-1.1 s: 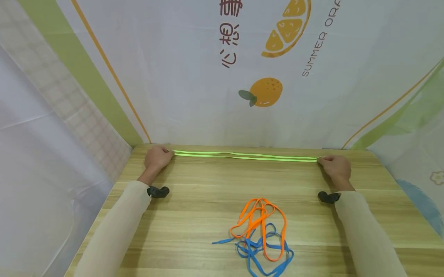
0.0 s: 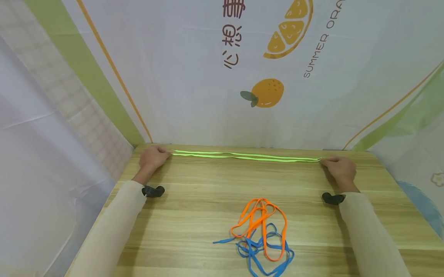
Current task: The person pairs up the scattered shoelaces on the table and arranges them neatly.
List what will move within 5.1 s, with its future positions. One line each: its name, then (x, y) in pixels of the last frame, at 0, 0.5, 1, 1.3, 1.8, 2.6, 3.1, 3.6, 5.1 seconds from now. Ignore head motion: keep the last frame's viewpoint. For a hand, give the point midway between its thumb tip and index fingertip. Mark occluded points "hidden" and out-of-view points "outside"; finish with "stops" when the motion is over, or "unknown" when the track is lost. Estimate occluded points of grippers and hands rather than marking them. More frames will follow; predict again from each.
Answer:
orange shoelace: (264, 215) (264, 215) (264, 215) (264, 215) (264, 215) (264, 215) (262, 217) (258, 217) (258, 204)
left hand: (164, 153) (161, 149) (174, 148) (189, 154) (214, 176) (236, 212) (231, 224) (234, 231) (248, 205)
right hand: (323, 162) (327, 161) (320, 161) (308, 165) (284, 177) (262, 200) (257, 210) (257, 216) (262, 213)

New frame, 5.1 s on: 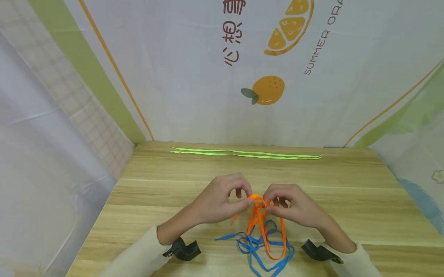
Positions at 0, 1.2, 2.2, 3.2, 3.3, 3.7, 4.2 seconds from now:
orange shoelace: (258, 202) (262, 187) (273, 181) (256, 175) (255, 175) (249, 172) (247, 173)
left hand: (248, 202) (242, 203) (227, 201) (178, 177) (175, 175) (161, 167) (153, 166)
right hand: (262, 210) (300, 175) (339, 159) (334, 176) (332, 178) (331, 183) (335, 185)

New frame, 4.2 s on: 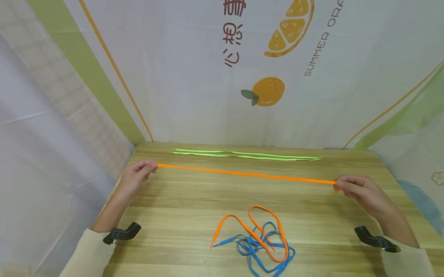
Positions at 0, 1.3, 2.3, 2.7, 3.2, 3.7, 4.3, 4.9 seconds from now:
left hand: (153, 167) (152, 168) (155, 162) (161, 161) stops
right hand: (334, 187) (349, 179) (344, 175) (340, 171) (334, 168) (329, 169) stops

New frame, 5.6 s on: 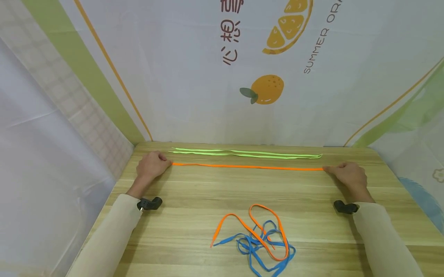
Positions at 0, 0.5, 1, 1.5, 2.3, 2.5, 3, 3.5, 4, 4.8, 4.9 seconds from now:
left hand: (165, 162) (163, 159) (174, 159) (200, 187) (210, 234) (210, 236) (209, 238) (208, 237) (204, 230) (198, 214) (196, 213)
right hand: (328, 172) (328, 171) (319, 170) (296, 186) (259, 220) (255, 226) (259, 229) (264, 230) (262, 221) (273, 207) (278, 205)

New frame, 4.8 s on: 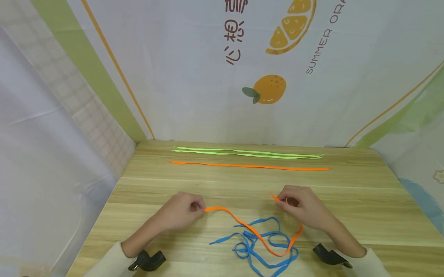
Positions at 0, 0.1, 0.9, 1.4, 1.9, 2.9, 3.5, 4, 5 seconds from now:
orange shoelace: (263, 241) (263, 241) (264, 241) (265, 229) (267, 208) (263, 169) (260, 159) (259, 160) (256, 167)
left hand: (200, 213) (198, 212) (179, 207) (169, 207) (161, 200) (154, 170) (159, 155) (160, 157) (164, 162)
right hand: (274, 206) (280, 204) (326, 188) (351, 186) (362, 181) (361, 168) (354, 162) (349, 163) (339, 169)

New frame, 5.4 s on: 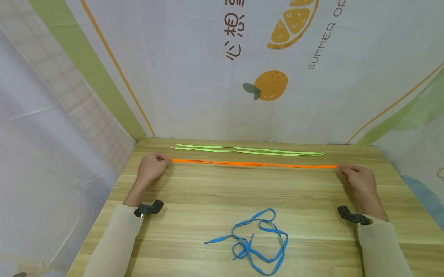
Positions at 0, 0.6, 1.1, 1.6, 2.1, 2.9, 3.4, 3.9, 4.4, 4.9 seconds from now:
left hand: (165, 161) (167, 163) (167, 164) (166, 164) (165, 163) (163, 162) (162, 159) (170, 154) (184, 159) (207, 176)
right hand: (336, 167) (332, 169) (334, 169) (333, 169) (335, 170) (335, 170) (337, 167) (329, 158) (308, 161) (278, 179)

